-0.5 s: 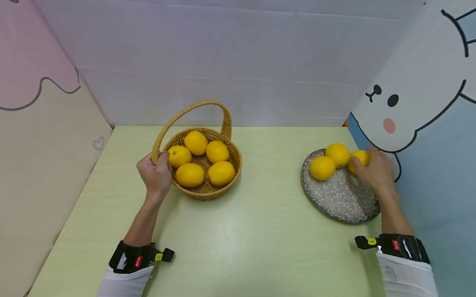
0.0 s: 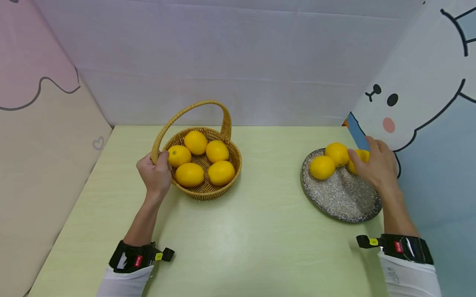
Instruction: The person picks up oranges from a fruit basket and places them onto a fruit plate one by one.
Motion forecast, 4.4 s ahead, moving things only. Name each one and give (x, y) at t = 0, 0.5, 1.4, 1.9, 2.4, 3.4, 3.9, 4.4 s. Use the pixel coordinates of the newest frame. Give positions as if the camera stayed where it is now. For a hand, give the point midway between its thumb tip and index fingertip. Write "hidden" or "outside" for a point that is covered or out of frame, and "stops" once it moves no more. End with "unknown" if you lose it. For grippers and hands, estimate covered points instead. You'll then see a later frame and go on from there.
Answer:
right hand: (359, 142) (350, 140) (277, 145) (235, 154) (210, 165) (207, 175) stops

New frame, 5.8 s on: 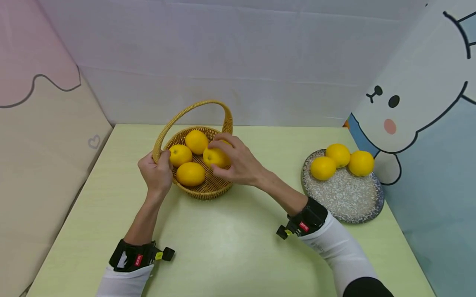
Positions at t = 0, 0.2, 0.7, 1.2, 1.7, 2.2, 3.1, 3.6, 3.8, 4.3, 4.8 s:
yellow lemon-like citrus fruit: (216, 158) (216, 156) (229, 154) (261, 152) (296, 156) (334, 161) (373, 177) stops
right hand: (210, 157) (211, 156) (220, 154) (255, 152) (292, 155) (329, 161) (367, 175) (364, 182) stops

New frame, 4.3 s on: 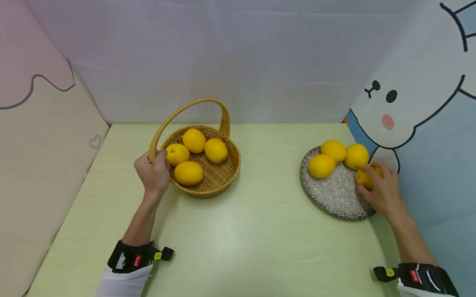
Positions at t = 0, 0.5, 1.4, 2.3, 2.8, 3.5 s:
right hand: (360, 177) (361, 176) (354, 162) (278, 156) (235, 159) (207, 157)

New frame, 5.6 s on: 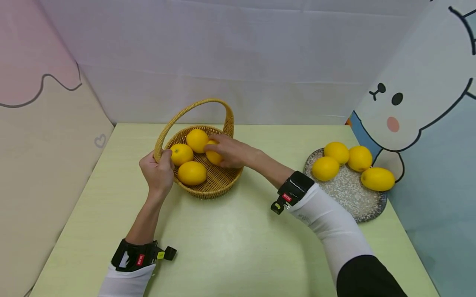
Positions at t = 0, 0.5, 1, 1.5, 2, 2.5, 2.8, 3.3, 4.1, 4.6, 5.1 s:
yellow lemon-like citrus fruit: (216, 153) (214, 146) (212, 145) (220, 145) (246, 145) (278, 148) (299, 148) (329, 151) (354, 160) (353, 166) (351, 170)
right hand: (210, 158) (208, 151) (205, 149) (215, 149) (242, 149) (275, 152) (295, 151) (326, 153) (350, 160) (349, 166) (346, 169)

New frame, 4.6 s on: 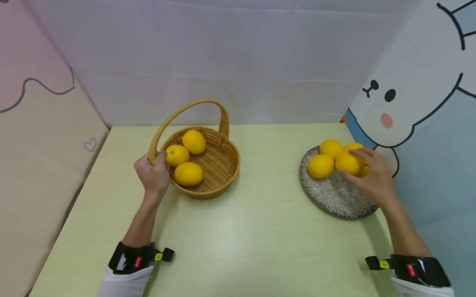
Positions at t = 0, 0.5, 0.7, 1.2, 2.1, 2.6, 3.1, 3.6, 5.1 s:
yellow lemon-like citrus fruit: (348, 163) (346, 167) (346, 169) stops
right hand: (345, 163) (342, 167) (340, 169) (338, 172) (338, 170) (338, 160) (322, 159) (275, 156) (188, 168)

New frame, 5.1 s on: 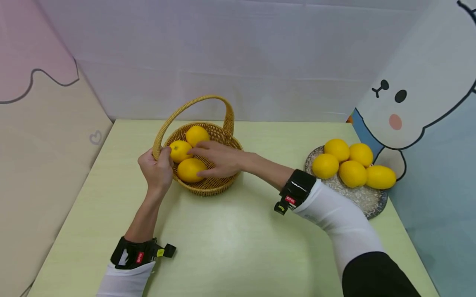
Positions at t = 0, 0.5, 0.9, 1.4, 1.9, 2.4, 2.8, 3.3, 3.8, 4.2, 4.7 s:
yellow lemon-like citrus fruit: (191, 170) (190, 171) (190, 171) (191, 172) (195, 169) (200, 162) (203, 154) (210, 148) (222, 148) (242, 148) (270, 152)
right hand: (192, 165) (183, 170) (181, 172) (185, 173) (191, 170) (195, 161) (199, 153) (206, 148) (217, 148) (238, 149) (266, 153)

